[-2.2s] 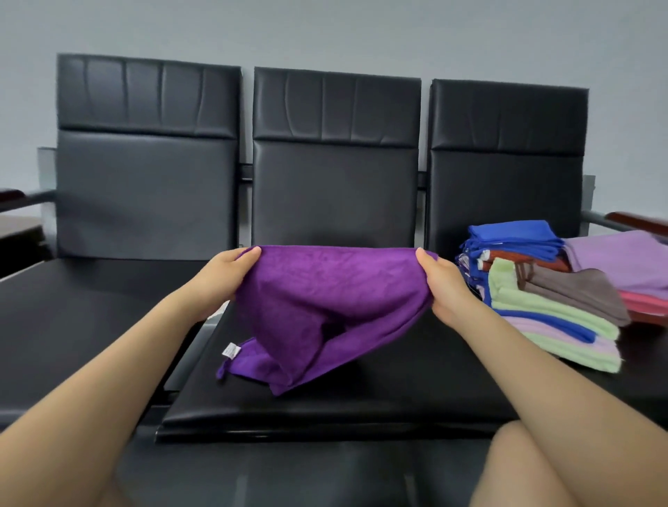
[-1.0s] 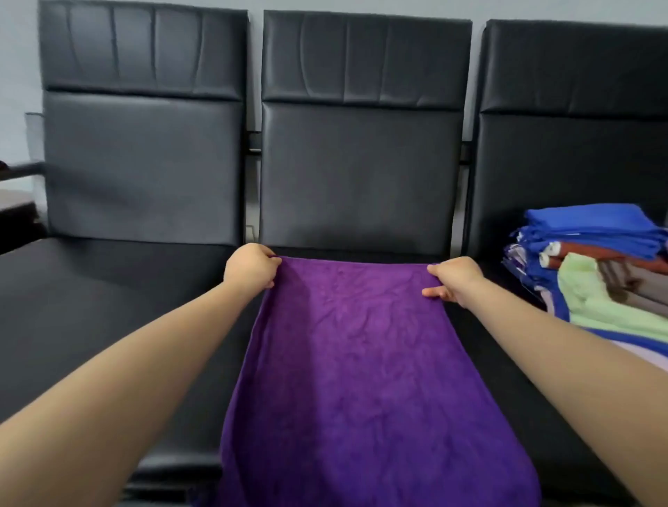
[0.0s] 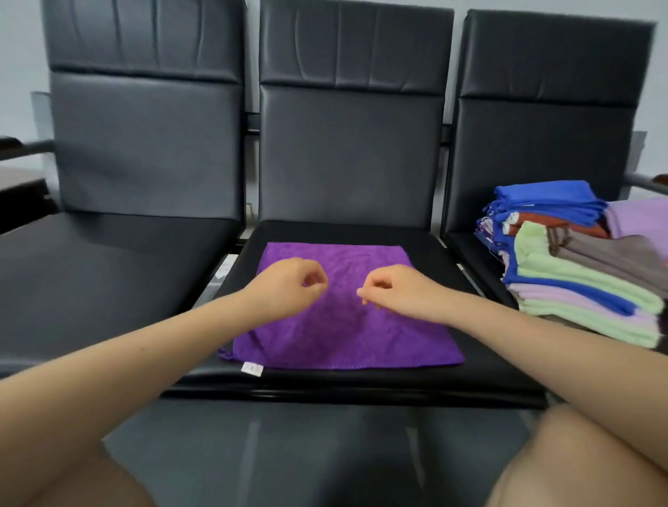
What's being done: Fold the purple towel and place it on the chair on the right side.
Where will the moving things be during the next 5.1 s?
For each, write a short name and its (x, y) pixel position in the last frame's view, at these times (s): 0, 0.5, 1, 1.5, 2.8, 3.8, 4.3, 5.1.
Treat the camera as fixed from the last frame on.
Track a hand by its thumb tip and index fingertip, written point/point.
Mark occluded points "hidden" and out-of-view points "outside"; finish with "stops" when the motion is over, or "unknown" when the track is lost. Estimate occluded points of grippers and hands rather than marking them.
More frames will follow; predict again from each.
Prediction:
purple towel: (342, 305) (342, 305) (335, 284) (344, 288) (329, 316) (344, 310) (322, 317) (313, 306)
left hand: (320, 280)/(323, 281) (331, 340)/(323, 339) (310, 302)/(308, 297) (273, 283)/(264, 300) (259, 281)/(259, 280) (264, 288)/(267, 292) (276, 278)/(273, 293) (290, 262)/(292, 253)
right hand: (357, 288)/(364, 303) (352, 369)/(359, 355) (363, 325)/(366, 327) (427, 278)/(419, 291) (384, 272)/(392, 270) (417, 255)/(420, 260) (336, 268)/(331, 276) (355, 284)/(359, 287)

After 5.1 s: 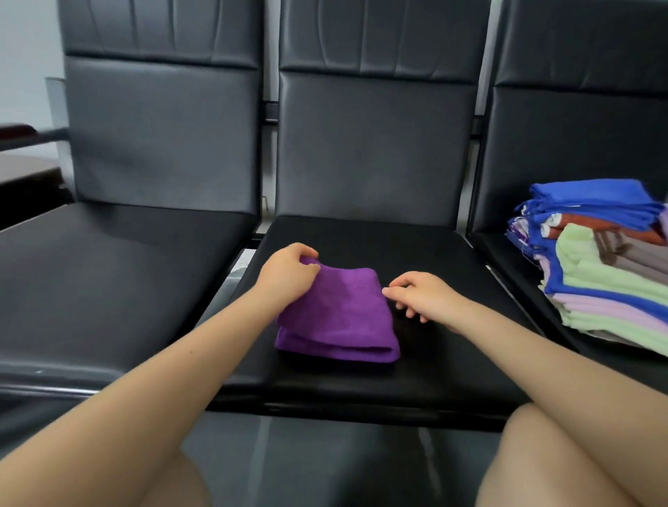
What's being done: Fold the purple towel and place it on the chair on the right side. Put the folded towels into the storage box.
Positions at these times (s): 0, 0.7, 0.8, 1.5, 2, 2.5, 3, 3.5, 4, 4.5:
purple towel: (337, 312) (336, 318) (342, 310) (533, 261) (653, 256) (641, 263) (616, 264) (432, 217) (422, 184) outside
green, blue and brown towel stack: (616, 287) (616, 287) (616, 287) (616, 287) (616, 287) (623, 319) (600, 334) (417, 268) (408, 229) outside
left hand: (312, 262)/(314, 252) (312, 297)/(299, 309) (320, 281)/(321, 291) (504, 235)/(506, 227) (627, 237)/(591, 232) (618, 257)/(607, 273) (582, 261)/(595, 285) (410, 218)/(414, 231) (403, 177)/(398, 186) outside
right hand: (381, 288)/(385, 291) (360, 300)/(379, 308) (371, 286)/(374, 293) (557, 224)/(553, 224) outside (663, 265)/(636, 272) (646, 263)/(612, 274) (446, 220)/(436, 226) (433, 178)/(434, 202) outside

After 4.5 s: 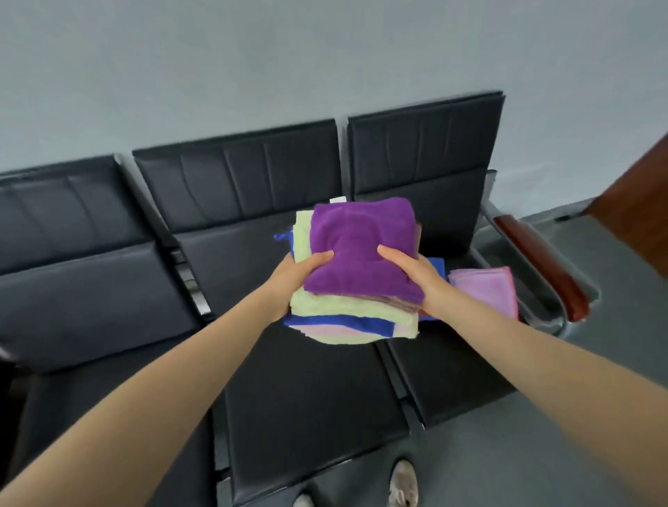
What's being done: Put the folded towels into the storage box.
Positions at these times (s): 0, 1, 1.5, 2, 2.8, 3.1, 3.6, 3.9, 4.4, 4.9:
purple towel: (361, 249) outside outside outside (590, 218) (540, 268) (517, 306) (520, 306) (534, 292) (534, 292)
green, blue and brown towel stack: (350, 317) outside outside outside (613, 235) (556, 284) (535, 320) stops
left hand: (335, 254)/(331, 248) outside outside outside (581, 215)/(564, 222) (537, 265)/(521, 274) (511, 307)/(499, 309) (511, 304)/(499, 309) (536, 222)/(532, 224) (497, 242)/(491, 243)
right hand: (371, 251)/(377, 246) outside outside outside (596, 215)/(582, 224) (544, 265)/(538, 270) (520, 304)/(517, 304) (524, 302)/(522, 302) (556, 243)/(556, 246) (547, 234)/(549, 234)

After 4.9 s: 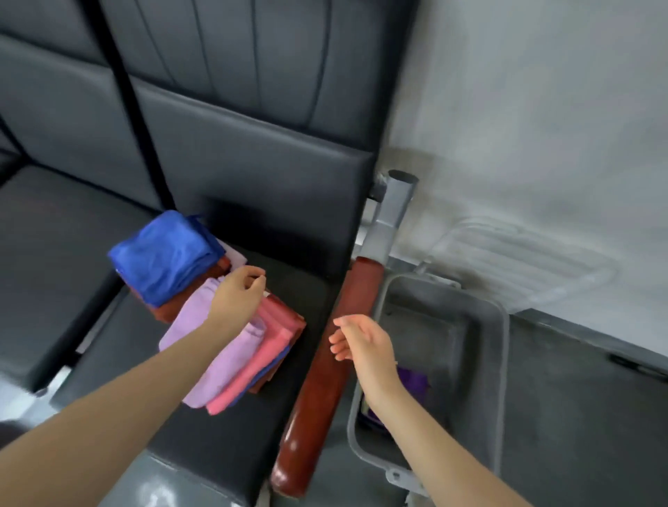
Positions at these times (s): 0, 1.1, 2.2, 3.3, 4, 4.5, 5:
pink and coral towel stack: (232, 350) (249, 343) (250, 337) (277, 304) (518, 373) (472, 357) (425, 343)
left hand: (262, 278)/(268, 274) (231, 312)/(217, 296) (222, 311)/(217, 326) (234, 281)/(231, 285) (533, 362)/(493, 348) (480, 339)/(457, 340) (419, 337)/(403, 330)
right hand: (345, 328)/(337, 330) (256, 334)/(293, 333) (262, 320)/(268, 328) (293, 283)/(306, 292) (586, 361)/(554, 365) (512, 351)/(499, 357) (447, 340)/(439, 341)

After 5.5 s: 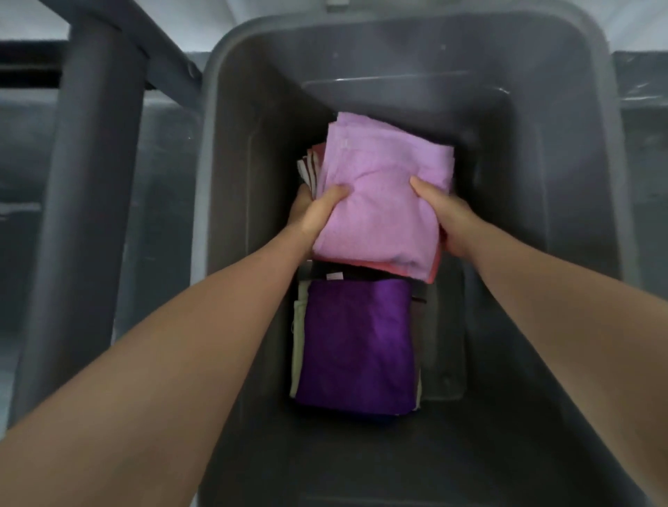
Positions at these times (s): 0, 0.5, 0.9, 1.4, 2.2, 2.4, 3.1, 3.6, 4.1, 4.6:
pink and coral towel stack: (381, 199) (365, 217) stops
left hand: (351, 186)/(324, 182) (295, 188)/(284, 188) unknown
right hand: (406, 181)/(407, 189) (415, 205)/(440, 211) unknown

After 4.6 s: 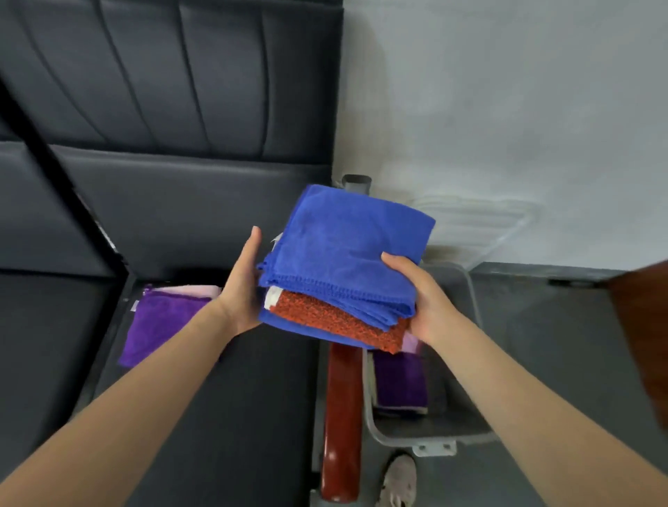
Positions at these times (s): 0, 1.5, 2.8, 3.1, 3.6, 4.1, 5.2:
blue and rust towel stack: (348, 261) (405, 389) (404, 380) stops
purple and pale pink towel stack: (167, 324) hidden (183, 330) (181, 332) (188, 332) (266, 289) (461, 333)
left hand: (265, 228)/(311, 253) (393, 383)/(379, 375) (152, 310)/(141, 308) (163, 316)/(141, 322) (170, 317)/(175, 331) (249, 274)/(251, 283) (453, 322)/(440, 330)
right hand: (378, 259)/(368, 259) (421, 382)/(436, 376) (206, 313)/(226, 311) (182, 328)/(215, 328) (191, 323)/(209, 323) (278, 285)/(290, 279) (478, 322)/(473, 329)

